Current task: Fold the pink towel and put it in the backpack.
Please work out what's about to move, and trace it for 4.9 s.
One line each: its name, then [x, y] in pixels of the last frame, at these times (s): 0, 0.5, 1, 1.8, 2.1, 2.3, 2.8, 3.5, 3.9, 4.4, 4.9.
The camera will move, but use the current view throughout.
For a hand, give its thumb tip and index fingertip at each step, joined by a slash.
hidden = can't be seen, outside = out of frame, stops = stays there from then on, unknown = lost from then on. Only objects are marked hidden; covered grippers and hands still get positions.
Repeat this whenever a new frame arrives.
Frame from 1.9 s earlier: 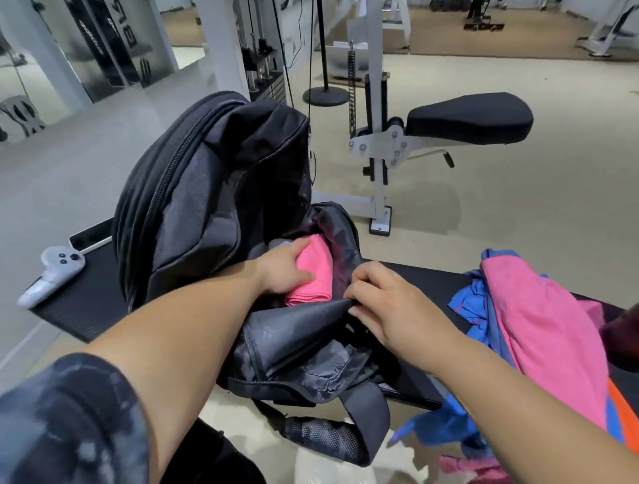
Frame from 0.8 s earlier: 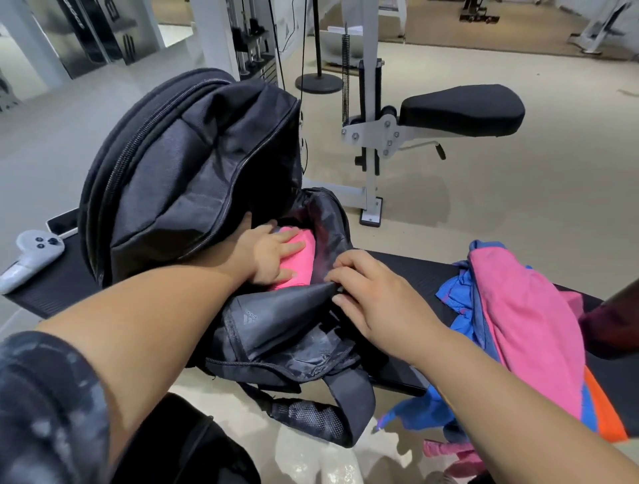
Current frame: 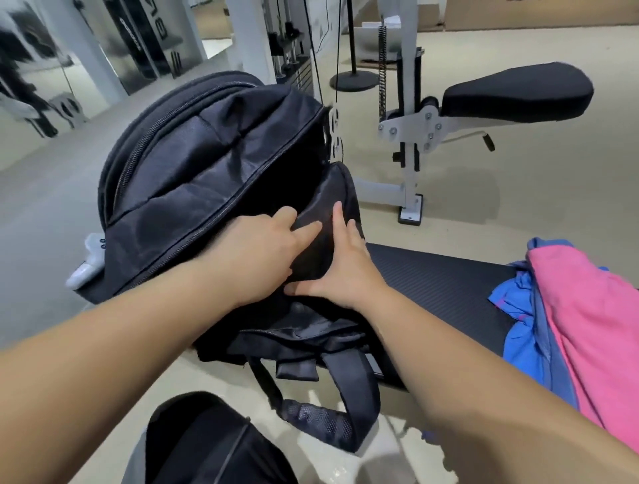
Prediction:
black backpack: [240, 220] [175, 203] [221, 225] stops
pink towel: [593, 329] [593, 329] [593, 329] outside outside outside outside [549, 418] outside [552, 420] [546, 353]
left hand: [295, 262]/[321, 210] [236, 242]/[257, 197] [431, 303]/[426, 253] [599, 415]/[559, 368] [610, 422]/[576, 385] [586, 412]/[582, 410] [546, 357]/[553, 369] [417, 273]/[404, 268] [410, 346]/[399, 347] [439, 288]/[427, 295] [453, 247]/[442, 252]
right hand: [285, 291]/[340, 201] [247, 258]/[271, 200] [444, 289]/[463, 259] [602, 381]/[624, 380] outside outside [561, 367]/[569, 302] [578, 349]/outside outside outside [636, 253]/outside

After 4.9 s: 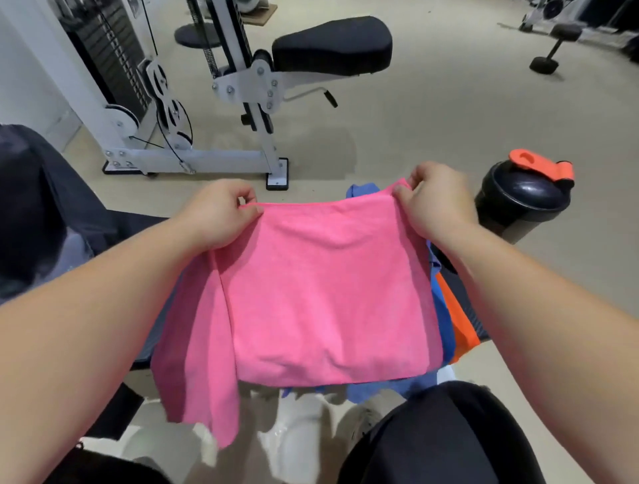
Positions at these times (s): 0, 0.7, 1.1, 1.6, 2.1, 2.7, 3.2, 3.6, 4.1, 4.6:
pink towel: [310, 294] [306, 296] [312, 293] [295, 298] [308, 294] [305, 294] [306, 296] [309, 293] [315, 297] [300, 293]
left hand: [261, 206]/[250, 214] [286, 236]/[279, 219] [301, 287]/[288, 245] [197, 313]/[174, 304] [179, 344]/[170, 332] [203, 310]/[183, 304] [184, 345]/[156, 334] [187, 350]/[174, 335] [191, 345]/[180, 343] [175, 336]/[155, 345]
right hand: [399, 185]/[408, 192] [319, 241]/[332, 211] [332, 269]/[349, 227] [315, 270]/[333, 230] [259, 323]/[268, 273] [260, 313]/[270, 273] [213, 290]/[211, 252] [220, 309]/[193, 277] [206, 297]/[217, 292] [190, 245]/[194, 260]

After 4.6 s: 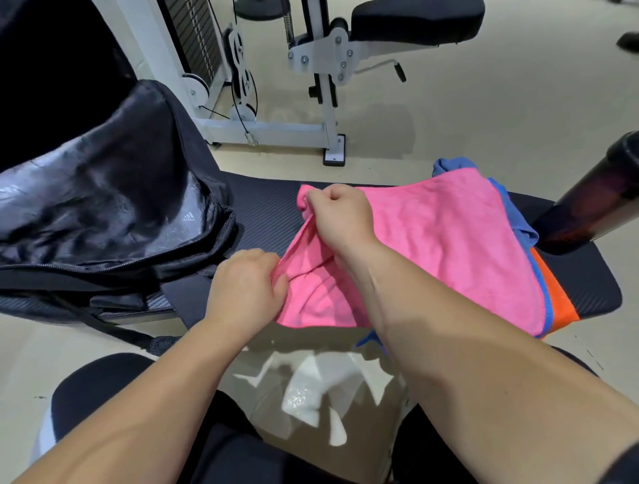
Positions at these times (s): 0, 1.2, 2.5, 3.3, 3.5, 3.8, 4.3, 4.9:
pink towel: [414, 247] [385, 244] [420, 259] [414, 252] [413, 246] [377, 244] [339, 254] [339, 252]
left hand: [284, 281]/[268, 285] [347, 283]/[359, 252] [358, 260]/[358, 262] [313, 298]/[306, 296] [308, 296]/[318, 279] [262, 287]/[284, 287] [289, 271]/[275, 276] [374, 326]/[368, 301]
right hand: [306, 198]/[306, 213] [367, 175]/[355, 169] [370, 223]/[371, 202] [309, 228]/[322, 209] [304, 217]/[323, 196] [260, 208]/[280, 183] [297, 206]/[306, 186] [352, 229]/[349, 206]

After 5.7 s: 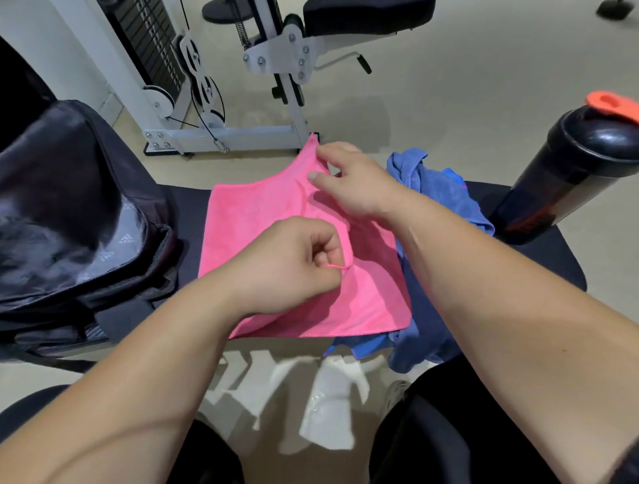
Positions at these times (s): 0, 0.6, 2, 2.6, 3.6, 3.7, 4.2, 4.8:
pink towel: [305, 250] [304, 263] [310, 260] [300, 291] [288, 302] [283, 309] [277, 330] [280, 341]
left hand: [332, 277]/[336, 275] [378, 320]/[382, 317] [311, 269]/[295, 237] [243, 253]/[238, 242] [209, 251]/[202, 248] [202, 251]/[194, 248] [188, 256]/[167, 260] [196, 269]/[172, 273]
right hand: [312, 178]/[317, 166] [354, 225]/[358, 201] [320, 275]/[325, 234] [357, 227]/[360, 234] [375, 263]/[361, 258] [383, 282]/[373, 280] [388, 311]/[393, 313] [403, 337]/[414, 349]

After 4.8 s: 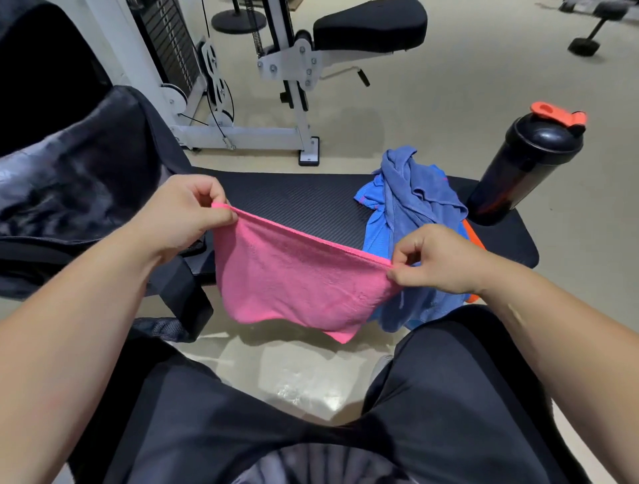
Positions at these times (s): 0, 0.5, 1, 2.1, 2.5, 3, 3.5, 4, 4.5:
pink towel: [300, 274] [302, 277] [304, 282] [302, 212] [301, 214] [301, 223] [298, 227] stops
left hand: [235, 219]/[220, 217] [232, 250]/[205, 238] [234, 262]/[223, 248] [240, 153]/[238, 149] [231, 190]/[229, 188] [231, 246]/[231, 250] [283, 218]/[272, 196] [286, 231]/[272, 199] [264, 233]/[242, 210]
right hand: [393, 276]/[402, 282] [392, 272]/[398, 272] [402, 262]/[380, 245] [360, 158]/[357, 152] [372, 199]/[367, 192] [374, 249]/[368, 245] [305, 206]/[317, 194] [298, 237]/[323, 195] [298, 236]/[322, 195]

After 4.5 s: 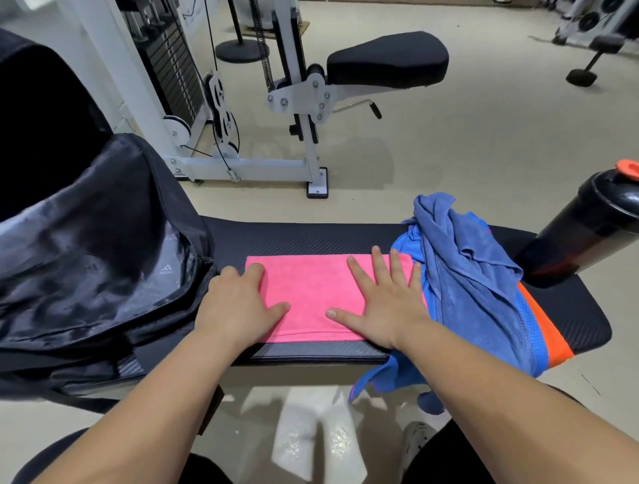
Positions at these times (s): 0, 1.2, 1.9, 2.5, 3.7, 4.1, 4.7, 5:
pink towel: [326, 296] [335, 292] [363, 296] [365, 293] [342, 328] [341, 274] [341, 287] [346, 287]
left hand: [288, 303]/[260, 273] [320, 282]/[313, 231] [351, 270]/[360, 252] [386, 318]/[357, 267] [333, 321]/[320, 288] [320, 249]/[321, 246] [352, 333]/[334, 272] [346, 254]/[341, 233]
right hand: [330, 308]/[352, 253] [342, 264]/[346, 246] [383, 298]/[375, 290] [383, 292]/[381, 272] [356, 325]/[346, 281] [359, 256]/[358, 250] [357, 334]/[355, 269] [359, 334]/[354, 272]

